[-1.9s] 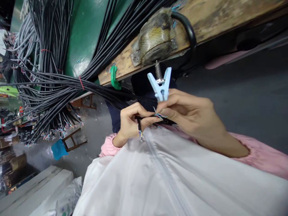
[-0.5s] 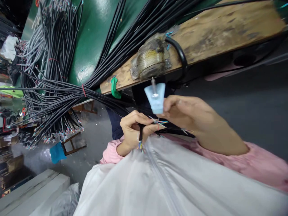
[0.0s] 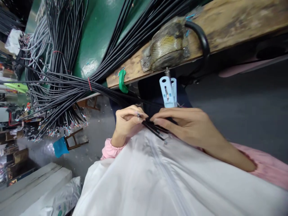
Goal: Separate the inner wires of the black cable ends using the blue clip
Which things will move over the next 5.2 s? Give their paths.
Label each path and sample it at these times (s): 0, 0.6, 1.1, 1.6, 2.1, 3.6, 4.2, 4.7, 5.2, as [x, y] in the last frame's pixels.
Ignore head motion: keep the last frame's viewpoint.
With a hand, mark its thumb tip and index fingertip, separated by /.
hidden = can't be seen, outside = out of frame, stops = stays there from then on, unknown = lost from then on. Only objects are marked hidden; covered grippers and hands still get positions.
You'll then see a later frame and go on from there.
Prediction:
black cable: [139, 116] [152, 118] [152, 119] [156, 120] [159, 125] [161, 121] [157, 118] [158, 120] [158, 117]
left hand: [145, 120]/[139, 121] [155, 123]/[150, 126] [155, 117]/[152, 120] [154, 124]/[159, 129] [161, 127]/[160, 119] [172, 127]/[167, 123] [173, 124]/[162, 123] [175, 127]/[164, 123] [172, 123]/[161, 122]
right hand: [151, 119]/[150, 125] [156, 116]/[145, 116] [151, 116]/[156, 122] [160, 111]/[164, 120] [157, 119]/[158, 124] [171, 116]/[163, 119] [169, 118]/[166, 123] [170, 115]/[167, 124] [166, 116]/[162, 123]

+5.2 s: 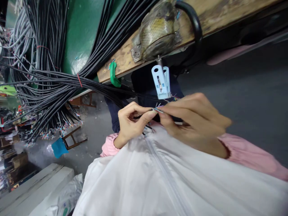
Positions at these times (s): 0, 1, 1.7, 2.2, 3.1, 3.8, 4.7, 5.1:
light blue clip: [162, 82] [162, 82] [162, 82] [162, 82] [162, 82] [162, 82] [159, 82] [156, 84]
black cable: [150, 110] [154, 115] [149, 110] [149, 111] [151, 118] [147, 120] [151, 104] [152, 106]
left hand: [164, 115]/[154, 115] [169, 120]/[159, 118] [160, 113]/[150, 114] [155, 112]/[151, 114] [158, 124]/[157, 119] [159, 127]/[150, 123] [168, 103]/[150, 107] [175, 107]/[153, 110]
right hand: [158, 109]/[155, 116] [161, 110]/[160, 112] [158, 106]/[153, 109] [154, 107]/[150, 110] [151, 114]/[153, 121] [162, 110]/[161, 119] [164, 62]/[144, 86] [187, 53]/[150, 86]

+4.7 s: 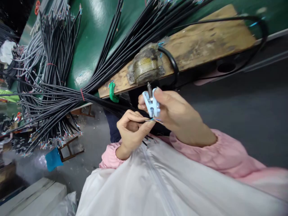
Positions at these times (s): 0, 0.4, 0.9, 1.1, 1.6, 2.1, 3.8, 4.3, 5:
black cable: [146, 121] [147, 123] [127, 115] [108, 93] [118, 24] [120, 75] hidden hidden hidden
bunch of black cables: hidden hidden hidden hidden hidden hidden [114, 129] [130, 132] [137, 130]
left hand: [159, 121]/[145, 123] [165, 126]/[148, 126] [126, 114]/[128, 115] [110, 85]/[110, 79] [112, 45]/[108, 52] [107, 81]/[100, 74] [123, 130]/[125, 123] [139, 126]/[137, 128] [154, 127]/[144, 127]
right hand: [153, 91]/[139, 105] [170, 85]/[145, 104] [127, 119]/[123, 106] [119, 128]/[116, 110] [116, 128]/[112, 117] [118, 129]/[114, 119] unknown

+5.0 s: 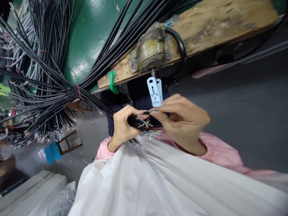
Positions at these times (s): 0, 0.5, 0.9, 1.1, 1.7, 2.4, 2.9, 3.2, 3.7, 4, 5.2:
bunch of black cables: [136, 121] [135, 123] [134, 121] [134, 124] [131, 131] [130, 129] [131, 127] [130, 129] [136, 124] [143, 121] [131, 129]
left hand: [154, 117]/[144, 118] [153, 115]/[144, 118] [153, 117]/[147, 107] [153, 124]/[150, 105] [148, 132]/[151, 124] [153, 125]/[147, 122] [157, 126]/[145, 122] [158, 126]/[145, 126] [155, 110]/[146, 115] [159, 107]/[150, 112] [148, 120]/[146, 118]
right hand: [148, 109]/[148, 116] [151, 109]/[145, 109] [151, 109]/[148, 113] [147, 109]/[145, 114] [151, 114]/[146, 117] [161, 109]/[155, 115] [149, 114]/[147, 119] [152, 117]/[149, 124] [154, 77]/[139, 94] [159, 73]/[142, 95] [159, 114]/[149, 114]

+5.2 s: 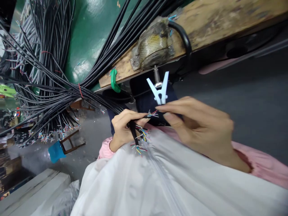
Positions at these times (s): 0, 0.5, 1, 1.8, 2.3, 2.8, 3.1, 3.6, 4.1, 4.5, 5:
bunch of black cables: [133, 127] [133, 129] [135, 127] [133, 129] [132, 129] [136, 133] [136, 133] [139, 129] [143, 118] [143, 121] [129, 115]
left hand: [151, 119]/[148, 117] [147, 122]/[148, 119] [152, 119]/[150, 115] [146, 122]/[148, 109] [147, 125]/[148, 109] [150, 124]/[156, 126] [152, 127]/[155, 126] [167, 121]/[151, 122] [172, 103]/[155, 111] [169, 114]/[156, 114] [140, 114]/[145, 110]
right hand: [162, 112]/[152, 112] [150, 112]/[143, 111] [150, 111]/[149, 118] [142, 117]/[151, 121] [152, 117]/[147, 117] [158, 110]/[154, 117] [155, 113]/[149, 118] [171, 83]/[157, 97] [164, 68]/[146, 94] [184, 85]/[159, 103] [141, 118]/[148, 125]

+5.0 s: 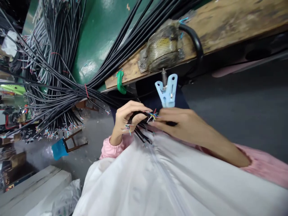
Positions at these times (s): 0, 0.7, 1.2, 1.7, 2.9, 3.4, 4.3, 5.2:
bunch of black cables: [134, 116] [143, 131] [143, 130] [143, 129] [147, 125] [143, 129] [139, 126] [139, 132]
left hand: [147, 116]/[152, 112] [161, 130]/[162, 122] [162, 121]/[162, 118] [164, 116]/[157, 118] [167, 122]/[164, 116] [172, 127]/[163, 123] [164, 116]/[151, 117] [156, 124]/[160, 126]
right hand: [147, 119]/[154, 127] [168, 116]/[160, 122] [161, 116]/[160, 122] [162, 114]/[160, 122] [172, 109]/[166, 117] [175, 102]/[175, 107] [160, 114]/[150, 112] [163, 110]/[157, 115]

